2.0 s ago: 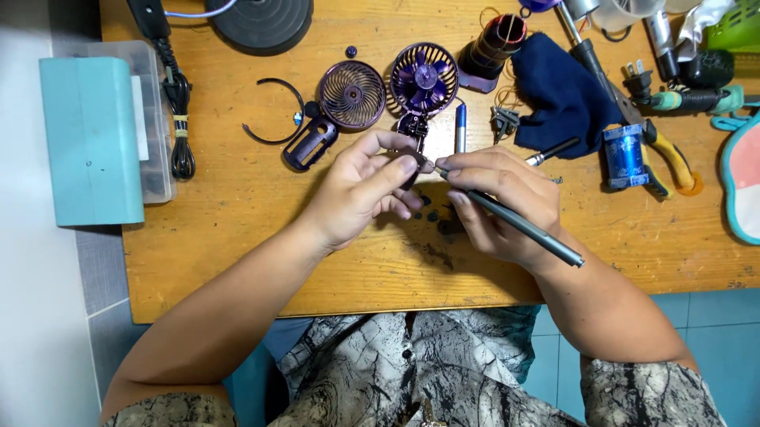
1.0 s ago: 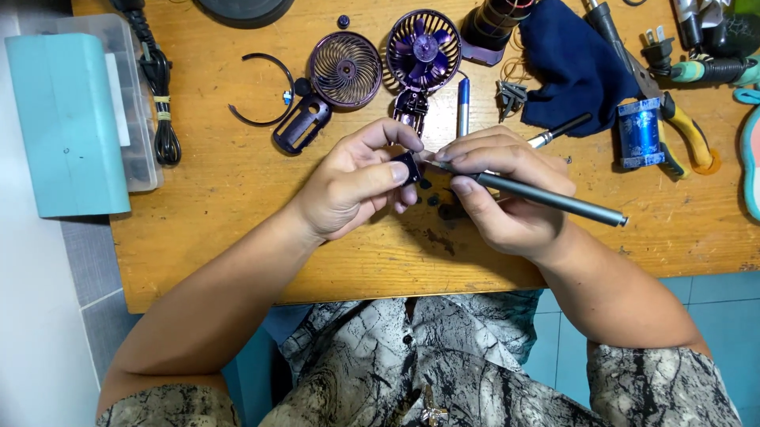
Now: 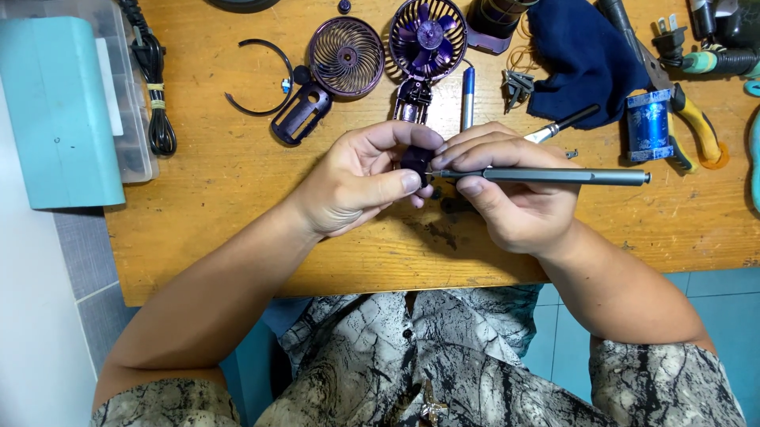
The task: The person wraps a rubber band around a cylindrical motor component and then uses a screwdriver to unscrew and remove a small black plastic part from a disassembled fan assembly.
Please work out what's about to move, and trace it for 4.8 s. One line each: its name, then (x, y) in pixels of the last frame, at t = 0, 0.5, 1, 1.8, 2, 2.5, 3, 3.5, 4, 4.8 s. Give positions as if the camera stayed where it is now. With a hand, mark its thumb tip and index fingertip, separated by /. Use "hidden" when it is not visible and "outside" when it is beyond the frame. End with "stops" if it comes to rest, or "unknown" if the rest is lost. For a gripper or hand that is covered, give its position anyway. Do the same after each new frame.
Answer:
gray pen-shaped precision tool: (538, 176) (529, 167) (525, 143) (519, 140) (518, 139) (513, 134) (509, 132) (514, 132) stops
right hand: (455, 178)/(454, 167) (451, 169)/(449, 159) (455, 158)/(452, 151) (453, 154)/(451, 152) (455, 154)/(452, 151) (457, 152)/(453, 149) stops

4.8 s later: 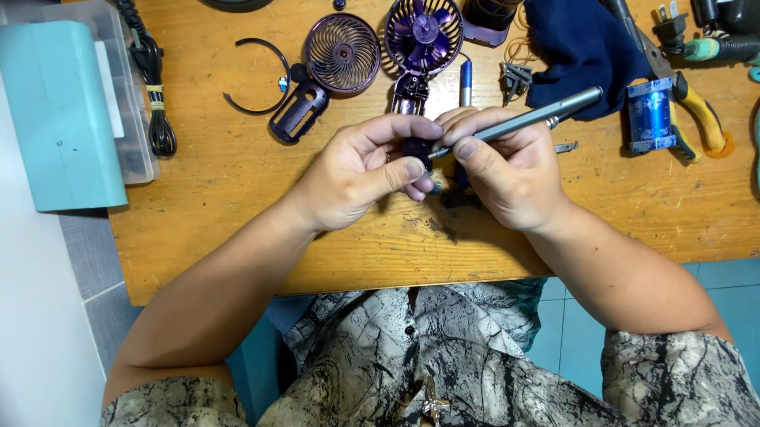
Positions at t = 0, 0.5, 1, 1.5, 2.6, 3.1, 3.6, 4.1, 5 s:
gray pen-shaped precision tool: (515, 123) (545, 109) (502, 172) (474, 179) (479, 193) (479, 189) (485, 192) (491, 162) (499, 153)
dark purple fan handle housing: (417, 152) (415, 145) (412, 145) (426, 151) (416, 134) (417, 135) (414, 145) (414, 165) (391, 174)
left hand: (421, 166)/(436, 130) (414, 155)/(430, 127) (415, 150)/(405, 130) (412, 146)/(412, 140) (402, 131)/(429, 104) (399, 129)/(428, 101) (406, 130)/(435, 123) (413, 132)/(433, 134) (394, 129)/(413, 170)
right hand: (456, 143)/(452, 140) (491, 118)/(480, 113) (447, 159)/(451, 136) (425, 166)/(439, 136) (432, 171)/(426, 157) (431, 169)/(424, 150) (436, 168)/(426, 150) (439, 144)/(439, 124) (443, 135)/(451, 125)

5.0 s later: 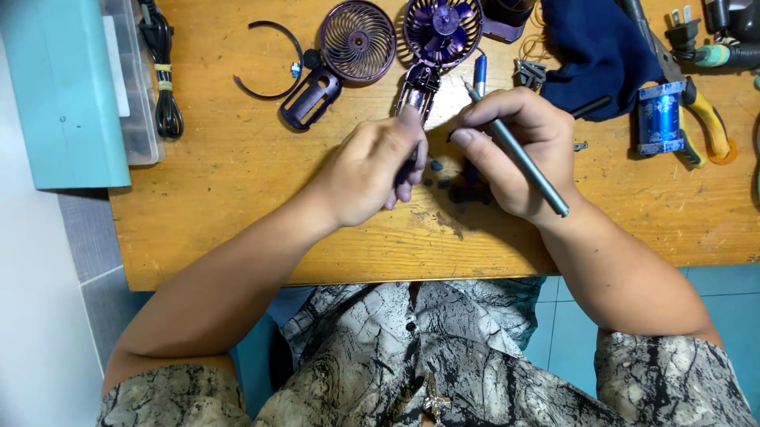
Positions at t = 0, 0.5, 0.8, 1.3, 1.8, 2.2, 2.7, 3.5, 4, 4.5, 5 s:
gray pen-shaped precision tool: (515, 149) (510, 159) (523, 160) (543, 129) (527, 155) (522, 164) (517, 163) (554, 161) (566, 168) (559, 174) (555, 175)
dark purple fan handle housing: (407, 166) (386, 139) (356, 117) (359, 108) (255, 65) (261, 49) (337, 64) (432, 104) (440, 125) (440, 134) (441, 134)
tiny round purple cap: hidden hidden hidden (370, 104) hidden hidden hidden (439, 106) (448, 125) (449, 133) (448, 133)
left hand: (414, 121)/(427, 164) (400, 126)/(404, 122) (402, 123)/(398, 124) (410, 120)/(409, 113) (290, 74)/(290, 84) (277, 71)/(241, 81) (365, 71)/(370, 57) (436, 126)/(448, 78) (440, 145)/(451, 95) (446, 149)/(454, 102) (445, 147)/(453, 101)
right hand: (459, 130)/(468, 120) (453, 135)/(464, 125) (476, 133)/(483, 128) (498, 101)/(504, 95) (491, 128)/(497, 128) (480, 138)/(487, 134) (479, 135)/(479, 124) (496, 143)/(495, 129) (494, 154)/(489, 141) (488, 153)/(487, 144) (485, 148)/(480, 145)

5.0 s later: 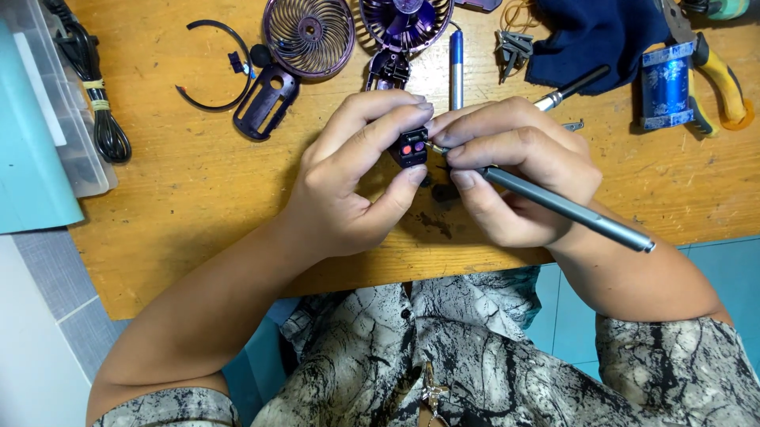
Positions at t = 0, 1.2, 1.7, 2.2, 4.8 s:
gray pen-shaped precision tool: (540, 196) (535, 170) (539, 171) (529, 177) (586, 191)
dark purple fan handle housing: (411, 147) (399, 142) (399, 144) (397, 137) (264, 61)
tiny round purple cap: (419, 146) (405, 144) (403, 148) (401, 146) hidden
left hand: (417, 160)/(421, 110) (409, 150)/(420, 112) (412, 153)/(421, 114) (400, 147)/(418, 103) (319, 79)/(300, 79)
right hand: (460, 166)/(455, 160) (446, 158)/(444, 153) (452, 161)/(449, 155) (445, 160)/(443, 154) (498, 169)/(499, 154)

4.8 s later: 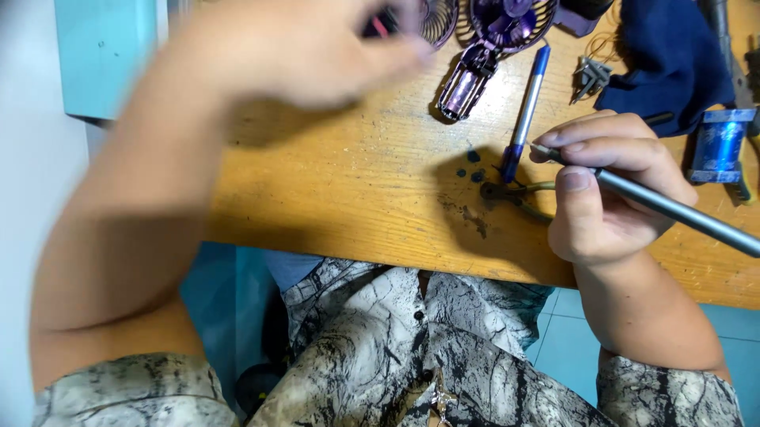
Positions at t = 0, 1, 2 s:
gray pen-shaped precision tool: (654, 199) (598, 204) (613, 183)
dark purple fan handle housing: (380, 24) (494, 129) (499, 134)
left hand: (425, 51)/(401, 51) (487, 138)/(512, 112) (497, 142)/(519, 117)
right hand: (573, 164)/(573, 154) (519, 168)/(523, 157) (530, 164)/(531, 157)

